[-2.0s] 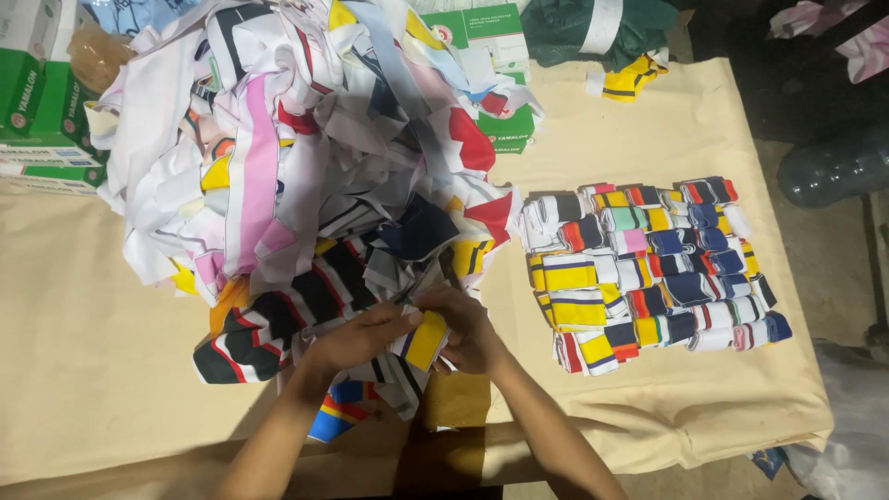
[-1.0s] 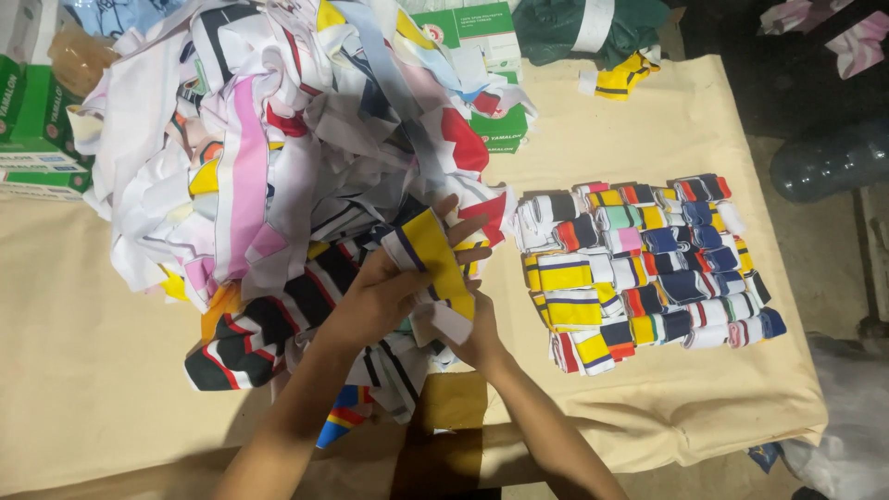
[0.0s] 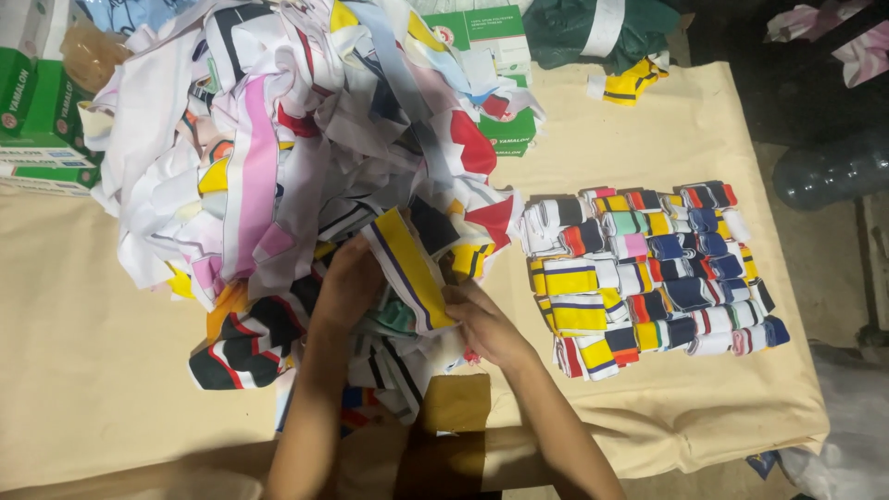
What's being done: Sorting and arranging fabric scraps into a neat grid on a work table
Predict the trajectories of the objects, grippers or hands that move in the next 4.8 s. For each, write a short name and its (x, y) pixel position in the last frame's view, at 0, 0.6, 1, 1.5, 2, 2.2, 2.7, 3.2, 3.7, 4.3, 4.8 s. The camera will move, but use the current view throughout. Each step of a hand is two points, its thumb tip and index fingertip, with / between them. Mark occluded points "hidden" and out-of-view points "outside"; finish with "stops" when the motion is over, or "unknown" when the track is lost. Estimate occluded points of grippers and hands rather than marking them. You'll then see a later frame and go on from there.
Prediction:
yellow, navy and white striped fabric strip: (411, 268) (406, 254) (398, 246) (401, 253) (381, 251) (380, 256) (388, 253) (384, 236) (380, 238) (387, 258) (375, 270)
left hand: (364, 245)/(395, 226) (375, 237)/(389, 217) (379, 236)/(391, 217) (401, 257)/(411, 228) (377, 266)/(356, 223) (359, 243)/(329, 198) (336, 229)/(359, 262) (356, 242)/(346, 207) (351, 252)/(340, 218) (339, 250)/(353, 238) (329, 234)/(357, 275)
right hand: (446, 302)/(450, 294) (468, 282)/(450, 295) (438, 283)/(439, 271) (437, 283)/(439, 277) (447, 279)/(452, 278) (458, 271)/(456, 270) (473, 274)/(470, 273) (453, 278)/(454, 278) (455, 288)/(453, 282) (486, 264)/(476, 271) (432, 287)/(436, 282)

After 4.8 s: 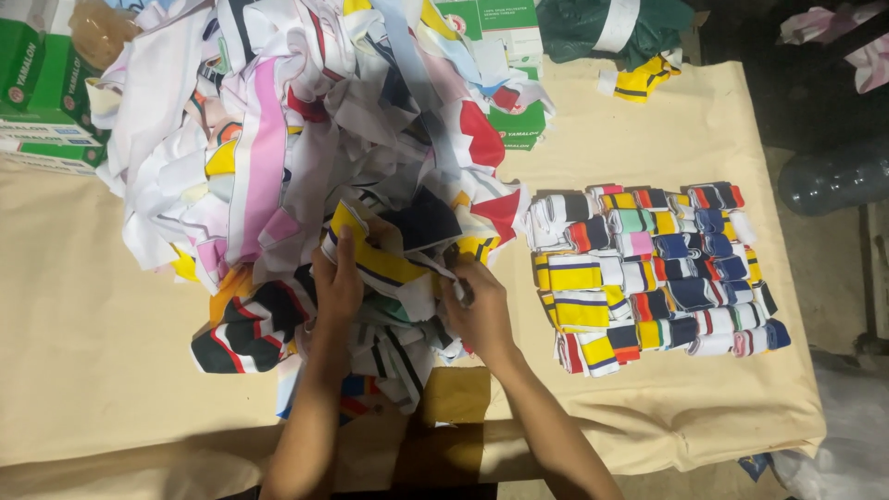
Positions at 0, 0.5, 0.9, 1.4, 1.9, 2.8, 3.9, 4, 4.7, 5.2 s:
yellow, navy and white striped fabric strip: (382, 261) (372, 260) (403, 262) (433, 261) (423, 251) (431, 265) (456, 284) (453, 288) (481, 288) (486, 284)
left hand: (337, 223)/(364, 266) (291, 203)/(324, 210) (369, 248)/(411, 206) (457, 281)/(478, 241) (371, 244)/(371, 203) (413, 220)/(426, 248) (437, 268)/(442, 284) (421, 265)/(415, 318) (454, 320)/(460, 274) (446, 314)/(456, 267)
right hand: (438, 281)/(442, 275) (475, 275)/(469, 248) (426, 311)/(427, 288) (442, 297)/(438, 294) (473, 276)/(460, 277) (427, 314)/(435, 319) (479, 277)/(459, 261) (468, 260)/(463, 266) (521, 263)/(482, 234) (499, 278)/(490, 225)

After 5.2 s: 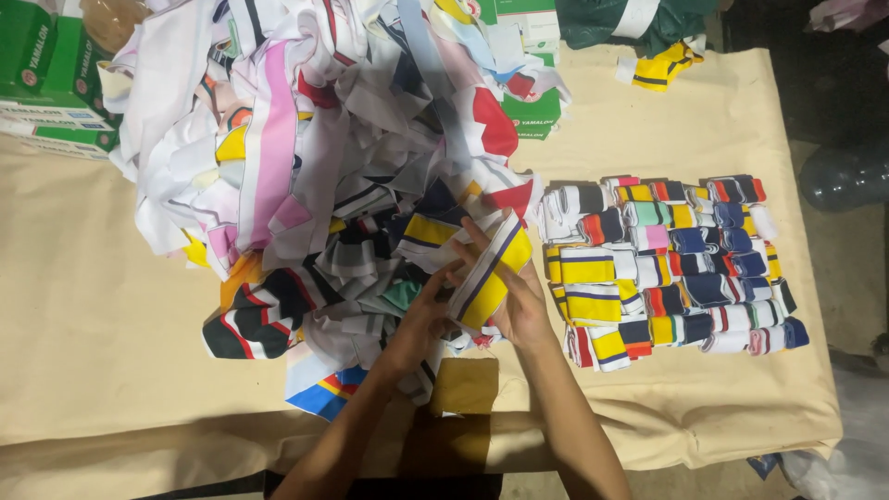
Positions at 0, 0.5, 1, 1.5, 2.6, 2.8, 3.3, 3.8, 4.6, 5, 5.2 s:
yellow, navy and white striped fabric strip: (492, 274) (503, 272) (482, 263) (483, 259) (443, 257) (440, 259) (437, 264) (431, 272) (412, 295) (389, 332) (388, 338)
left hand: (451, 303)/(462, 256) (475, 316)/(472, 268) (455, 296)/(463, 282) (437, 284)/(444, 276) (331, 260)/(324, 251) (338, 260)/(333, 251) (418, 284)/(426, 259) (406, 288)/(418, 256) (400, 293)/(420, 269) (367, 351)/(379, 311) (375, 361)/(374, 321)
right hand: (505, 267)/(497, 213) (508, 258)/(513, 206) (505, 240)/(482, 238) (557, 242)/(523, 224) (541, 231)/(534, 246) (531, 237)/(548, 235) (441, 281)/(448, 277) (434, 292)/(428, 290) (444, 282)/(445, 256) (422, 331)/(412, 315) (422, 340)/(408, 318)

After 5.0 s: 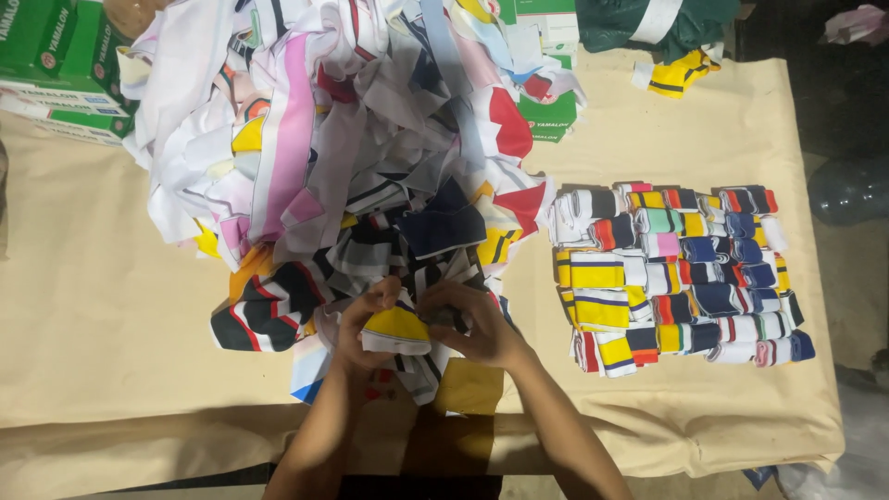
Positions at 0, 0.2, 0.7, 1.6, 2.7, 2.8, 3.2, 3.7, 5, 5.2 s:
yellow, navy and white striped fabric strip: (396, 329) (395, 335) (446, 286) (458, 271) (442, 281) (442, 281) (442, 284) (452, 281) stops
left hand: (373, 347)/(387, 307) (381, 357)/(382, 317) (391, 263)/(420, 261) (423, 270)/(388, 225) (426, 275)/(420, 246) (427, 274)/(419, 244) (433, 277)/(426, 240) (450, 290)/(443, 260) (453, 290)/(449, 271) (450, 288)/(450, 274)
right hand: (429, 329)/(419, 313) (429, 338)/(415, 316) (469, 271)/(483, 281) (497, 253)/(498, 242) (469, 268)/(472, 257) (467, 272)/(471, 254) (460, 274)/(456, 266) (456, 278)/(469, 268) (464, 269)/(462, 266) (456, 277)/(459, 264)

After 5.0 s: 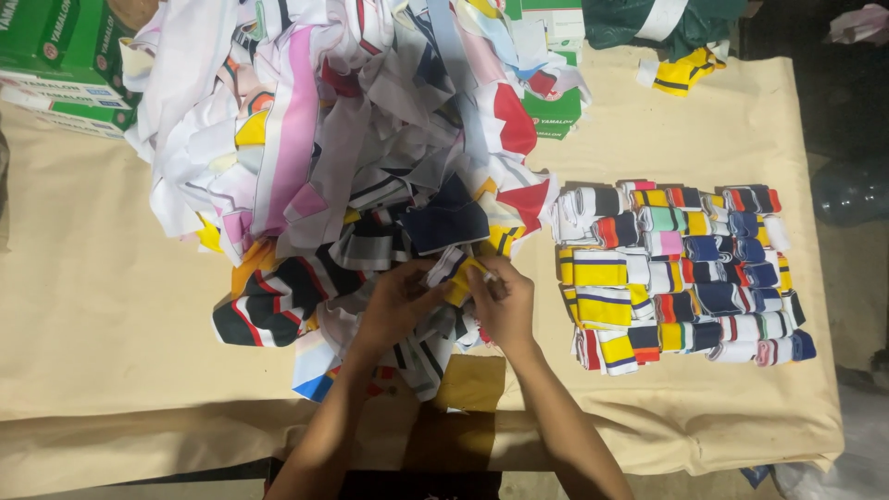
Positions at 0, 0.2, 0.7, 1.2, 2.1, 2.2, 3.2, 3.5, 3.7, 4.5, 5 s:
yellow, navy and white striped fabric strip: (457, 275) (457, 272) (456, 278) (457, 280) (571, 289) (614, 292) (700, 309) (686, 274) (674, 272) (673, 262) (673, 262)
folded navy fabric with red-orange band: (617, 228) (617, 228) (617, 228) (617, 228) (617, 228) (617, 228) (617, 228) (617, 228) (617, 228) (618, 227) (668, 227)
left hand: (456, 284)/(452, 265) (453, 282)/(453, 269) (446, 285)/(440, 278) (455, 292)/(453, 281) (512, 283)/(501, 278) (541, 283)/(527, 286) (617, 304)/(591, 279) (606, 275)/(579, 254) (599, 274)/(584, 263) (590, 271)/(569, 243) (597, 238)/(595, 213)
right hand: (467, 264)/(466, 260) (459, 271)/(462, 258) (464, 267)/(465, 258) (463, 263)/(463, 254) (530, 270)/(532, 260) (573, 279)/(576, 271) (635, 301)/(639, 296) (647, 272)/(648, 270) (629, 265)/(631, 260) (632, 235)/(649, 231) (680, 228)/(684, 226)

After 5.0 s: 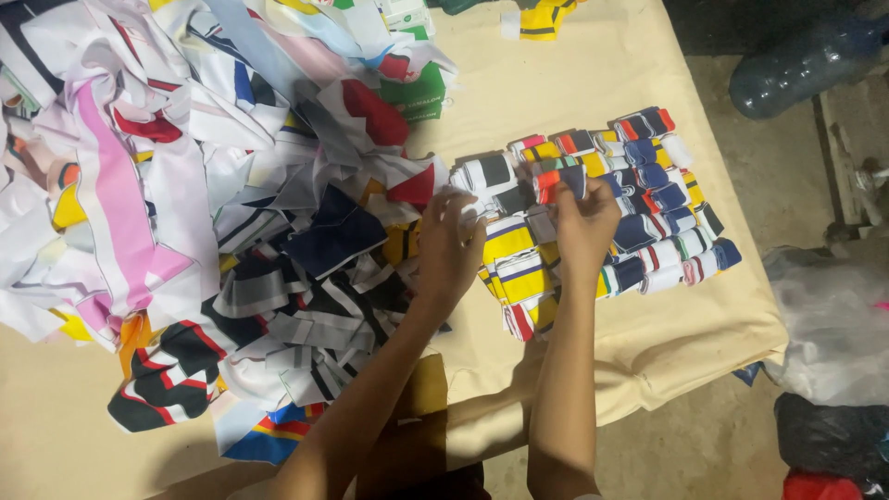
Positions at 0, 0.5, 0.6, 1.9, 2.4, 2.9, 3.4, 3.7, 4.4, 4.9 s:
folded navy fabric with red-orange band: (560, 183) (523, 206) (523, 208) (536, 200) (504, 218) (550, 200) (546, 212) (507, 219) (543, 196) (565, 207)
folded black and white fabric: (485, 174) (490, 177) (493, 178) (498, 193) (495, 204) (495, 204) (495, 204) (497, 205) (542, 179) (553, 180)
folded white and peach fabric: hidden hidden hidden (485, 169) (485, 173) (491, 149) (465, 177) (463, 184) (453, 179) (495, 200)
left hand: (485, 217)/(472, 193) (490, 182)/(476, 170) (490, 182)/(482, 172) (487, 203)/(470, 172) (480, 176)/(472, 168) (497, 147)/(486, 142) (456, 180)/(451, 169) (457, 181)/(449, 176) (440, 176)/(435, 167) (498, 199)/(487, 189)
right hand: (559, 185)/(563, 182) (514, 214)/(535, 196) (514, 212)/(530, 197) (530, 203)/(532, 181) (502, 215)/(495, 203) (557, 199)/(556, 177) (541, 209)/(539, 205) (485, 211)/(508, 198) (546, 184)/(559, 173) (558, 188)/(574, 179)

